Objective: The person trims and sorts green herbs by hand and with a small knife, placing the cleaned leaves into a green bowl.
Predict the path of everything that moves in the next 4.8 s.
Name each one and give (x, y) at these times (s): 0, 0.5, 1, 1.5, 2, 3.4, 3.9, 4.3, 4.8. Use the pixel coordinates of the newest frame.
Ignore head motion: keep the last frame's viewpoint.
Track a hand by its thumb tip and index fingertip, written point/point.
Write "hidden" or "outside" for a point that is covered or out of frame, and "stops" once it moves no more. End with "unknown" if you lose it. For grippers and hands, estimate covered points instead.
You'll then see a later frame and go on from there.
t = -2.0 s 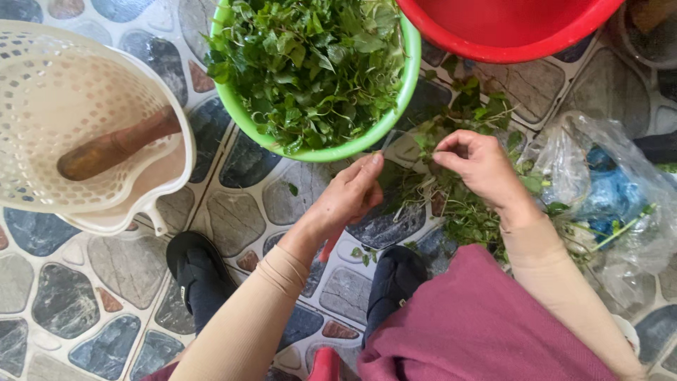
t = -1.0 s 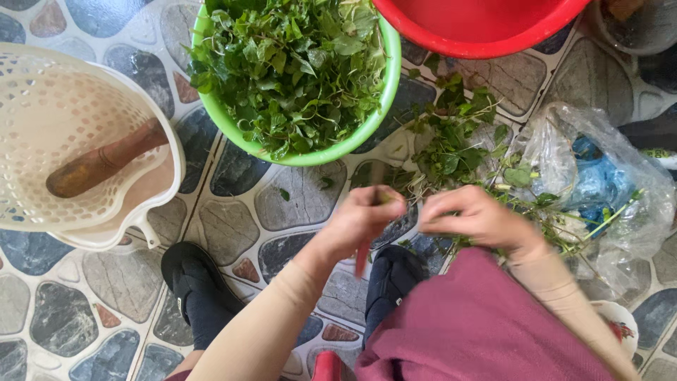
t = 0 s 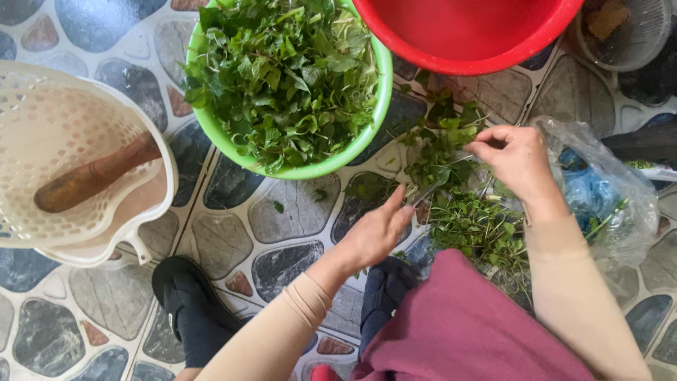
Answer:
small knife with red handle: (389, 219) (374, 168) (276, 119) (381, 203) (371, 196) (361, 198) (347, 181) (357, 188) (347, 175)
leafy herb sprig: (457, 135) (385, 150) (272, 100) hidden hidden hidden hidden hidden hidden
long-stemmed leafy herb sprig: hidden hidden (437, 127) (430, 131) (407, 161) (415, 165) (412, 153) (407, 163) (395, 158)
left hand: (416, 214)/(398, 178) (392, 168)/(399, 145) (291, 119)/(272, 104) (408, 181)/(416, 162) (388, 170)/(380, 191) (396, 165)/(392, 153) (367, 154)/(365, 157) (381, 160)/(375, 168) (376, 150)/(374, 157)
right hand: (474, 148)/(478, 143) (430, 184)/(431, 180) (443, 135)/(450, 136) (446, 148)/(437, 143) (419, 184)/(410, 170) (463, 147)/(451, 146) (550, 132)/(536, 136) (504, 203)/(504, 173) (440, 179)/(417, 179)

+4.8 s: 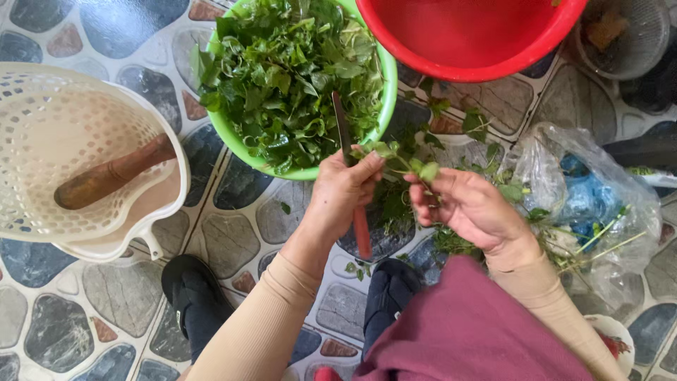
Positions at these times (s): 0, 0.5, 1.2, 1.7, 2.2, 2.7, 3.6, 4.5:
small knife with red handle: (350, 177) (355, 209) (332, 186) (357, 211) (388, 167) (390, 183) hidden (267, 116)
long-stemmed leafy herb sprig: (397, 161) (408, 146) hidden hidden hidden hidden hidden hidden
small bunch of herb leaves: hidden hidden hidden (398, 192) (420, 157) (433, 160) (391, 199) hidden
left hand: (378, 153)/(376, 160) (394, 195)/(401, 169) (336, 144)/(348, 154) (377, 184)/(386, 180) (405, 159)/(403, 151) (426, 172)/(422, 172) (379, 192)/(368, 190) (272, 119)/(240, 63)
right hand: (440, 182)/(418, 182) (433, 171)/(423, 172) (464, 185)/(463, 172) (416, 176)/(421, 171) (425, 170)/(427, 161) (453, 159)/(449, 153) (436, 203)/(435, 185) (386, 196)/(387, 185)

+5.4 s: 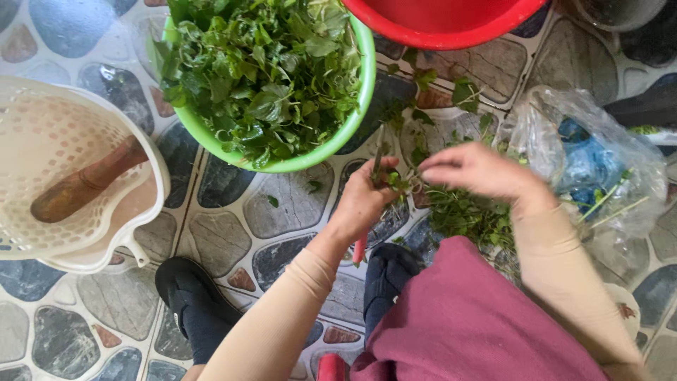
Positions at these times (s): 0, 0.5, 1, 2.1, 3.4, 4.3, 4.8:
small knife with red handle: (370, 196) (355, 206) (343, 155) (363, 150) (374, 206) stops
clear plastic bag: (588, 171) (588, 171) (588, 171) (588, 171) (559, 193) outside (586, 219)
pile of herb stems and scraps: (474, 217) (474, 217) (474, 217) (474, 217) (518, 241) (607, 216) (570, 203)
small tuft of herb sprigs: (400, 182) (399, 168) (344, 114) hidden hidden hidden hidden
left hand: (395, 189)/(395, 162) (383, 175)/(363, 145) (357, 150)/(353, 125) (354, 170)/(348, 143) (451, 223)/(473, 209) (590, 206)/(571, 175) (424, 218)/(438, 171)
right hand: (434, 175)/(427, 169) (413, 173)/(409, 178) (445, 222)/(444, 216) (450, 232)/(443, 204) (580, 254)/(573, 247) outside (494, 310)/(492, 307)

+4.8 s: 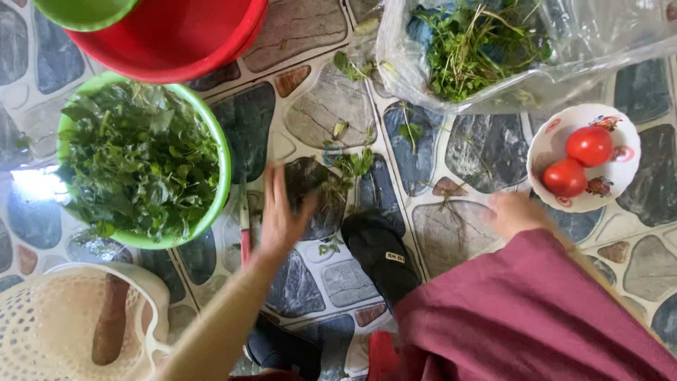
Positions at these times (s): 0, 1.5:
left hand: (320, 190)/(285, 154) (317, 136)/(324, 114)

